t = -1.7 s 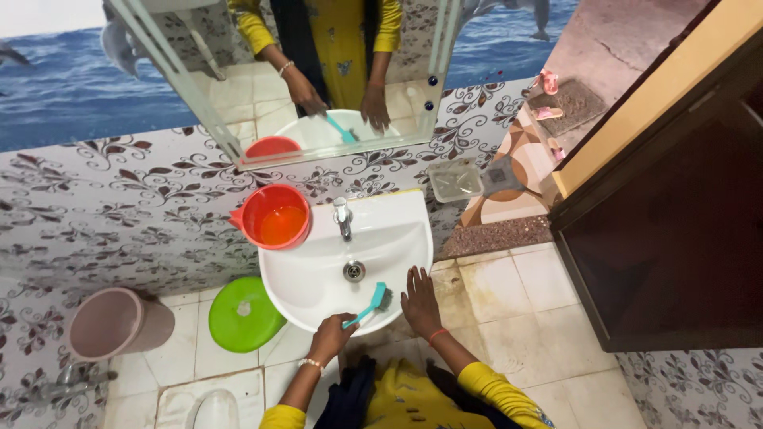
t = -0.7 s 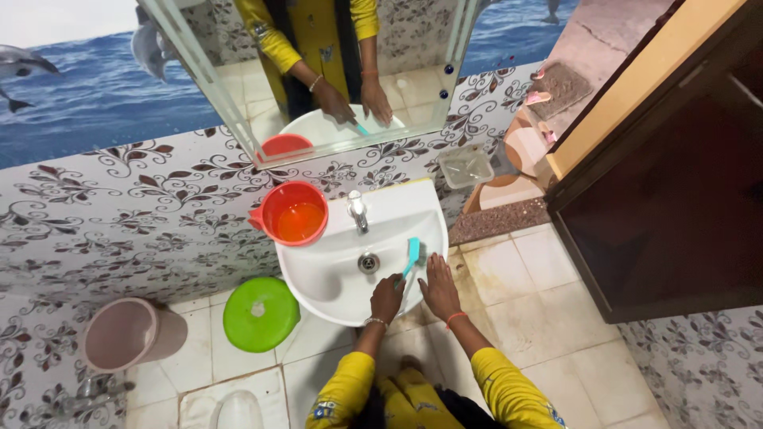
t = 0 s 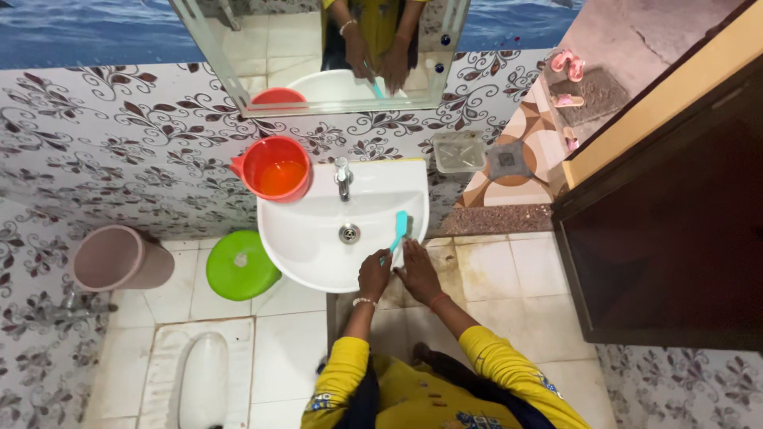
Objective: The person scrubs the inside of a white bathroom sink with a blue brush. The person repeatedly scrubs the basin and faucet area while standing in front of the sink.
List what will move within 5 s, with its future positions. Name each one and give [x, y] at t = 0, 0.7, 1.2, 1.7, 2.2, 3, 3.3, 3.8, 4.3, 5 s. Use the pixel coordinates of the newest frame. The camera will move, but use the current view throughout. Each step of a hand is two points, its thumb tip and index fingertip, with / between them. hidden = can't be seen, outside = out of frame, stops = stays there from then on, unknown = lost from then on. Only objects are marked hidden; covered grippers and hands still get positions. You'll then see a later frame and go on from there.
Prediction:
blue scrub brush: [397, 238] [404, 230] [309, 247] [382, 243] [365, 259] [370, 268] [324, 270] [337, 270] [321, 258] [346, 264]
left hand: [389, 255]/[386, 251] [397, 253]/[394, 245] [313, 266]/[312, 260] [384, 260]/[380, 253] [360, 268]/[359, 265] [363, 280]/[362, 281] [321, 283]/[322, 280] [322, 281]/[321, 280] [316, 265]/[315, 262] [337, 275]/[338, 275]

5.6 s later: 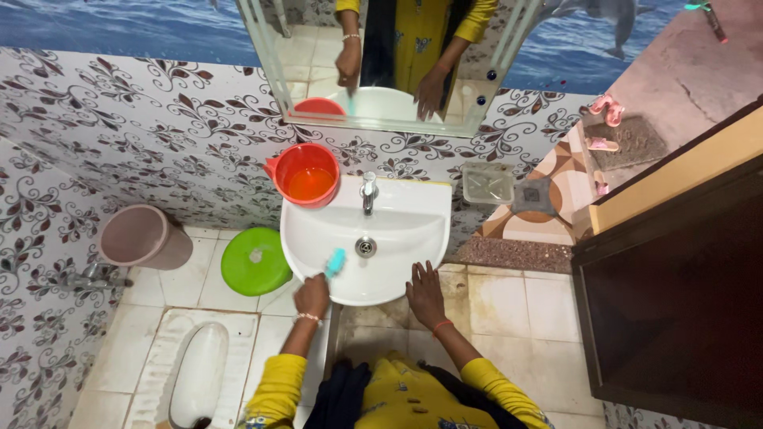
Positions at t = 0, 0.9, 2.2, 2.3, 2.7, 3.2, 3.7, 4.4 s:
blue scrub brush: [330, 271] [395, 280] [347, 270] [382, 275] [329, 264] [394, 276] [340, 272] [321, 269]
left hand: [323, 281]/[323, 280] [386, 298]/[383, 294] [341, 282]/[340, 279] [374, 284]/[372, 280] [322, 278]/[323, 276] [391, 296]/[387, 292] [331, 288]/[332, 283] [318, 287]/[315, 283]

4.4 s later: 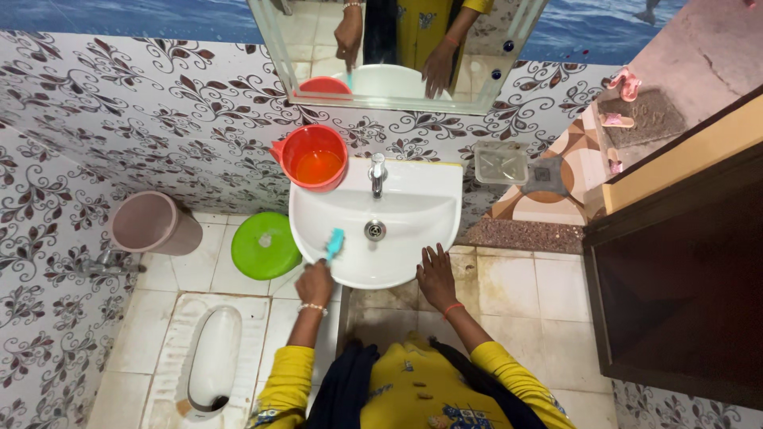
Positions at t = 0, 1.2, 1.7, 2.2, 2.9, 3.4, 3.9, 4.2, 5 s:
blue scrub brush: [331, 251] [365, 267] [402, 264] [351, 261] [342, 251] [347, 255] [403, 261] [335, 249] [323, 238]
left hand: [329, 269]/[326, 266] [353, 275]/[354, 275] [386, 279]/[383, 276] [341, 269]/[340, 268] [336, 264]/[333, 261] [339, 266]/[339, 267] [392, 279]/[388, 275] [330, 264]/[328, 262] [318, 256]/[318, 256]

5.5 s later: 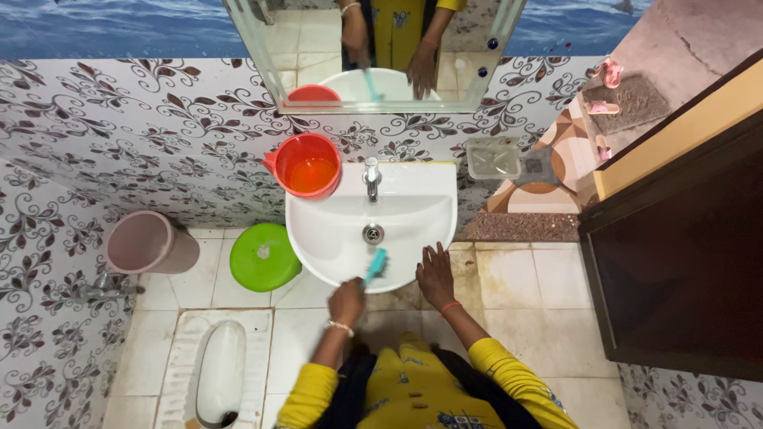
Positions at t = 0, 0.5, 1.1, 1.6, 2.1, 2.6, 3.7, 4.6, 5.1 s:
blue scrub brush: [372, 273] [387, 273] [349, 269] [329, 262] [403, 262] [370, 262] [408, 251] [308, 176] [308, 179]
left hand: [360, 289]/[361, 282] [375, 290]/[373, 286] [340, 283]/[339, 278] [324, 280]/[322, 276] [389, 277]/[387, 276] [362, 272]/[360, 270] [397, 271]/[396, 265] [302, 184]/[301, 185] [306, 185]/[301, 186]

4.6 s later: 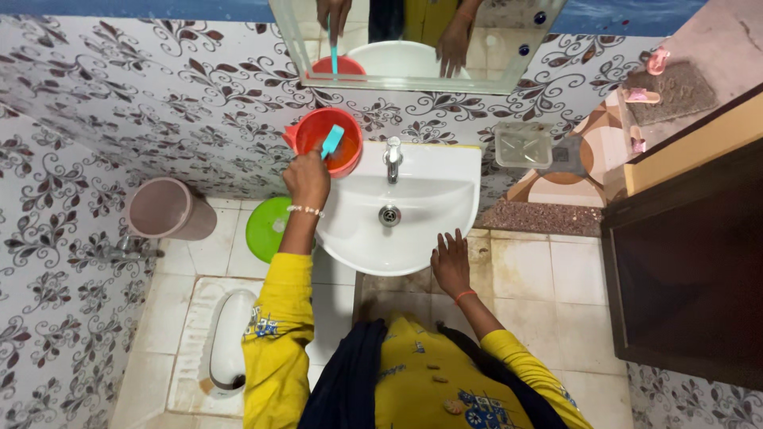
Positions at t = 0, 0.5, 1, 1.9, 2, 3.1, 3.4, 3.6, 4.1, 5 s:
blue scrub brush: [327, 150] [326, 153] [315, 127] [376, 255] [404, 259] [331, 209] [417, 249] [360, 234] [419, 245] [370, 243]
left hand: [320, 159]/[319, 159] [324, 160]/[319, 160] [304, 151]/[299, 143] [367, 266]/[366, 261] [392, 275]/[391, 269] [327, 226]/[327, 222] [401, 265]/[401, 264] [355, 243]/[355, 244] [407, 261]/[406, 260] [363, 255]/[363, 251]

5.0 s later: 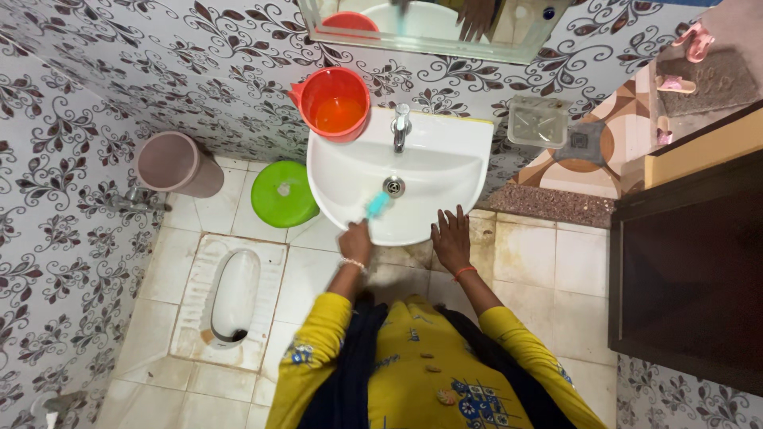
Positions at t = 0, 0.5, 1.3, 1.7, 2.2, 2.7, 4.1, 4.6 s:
blue scrub brush: [372, 212] [416, 228] [413, 225] [349, 201] [356, 192] [424, 215] [424, 218] [341, 181]
left hand: [365, 224]/[364, 220] [404, 247]/[401, 243] [397, 238]/[395, 236] [340, 212]/[340, 210] [350, 203]/[350, 197] [411, 234]/[410, 228] [411, 235]/[411, 231] [338, 199]/[338, 193]

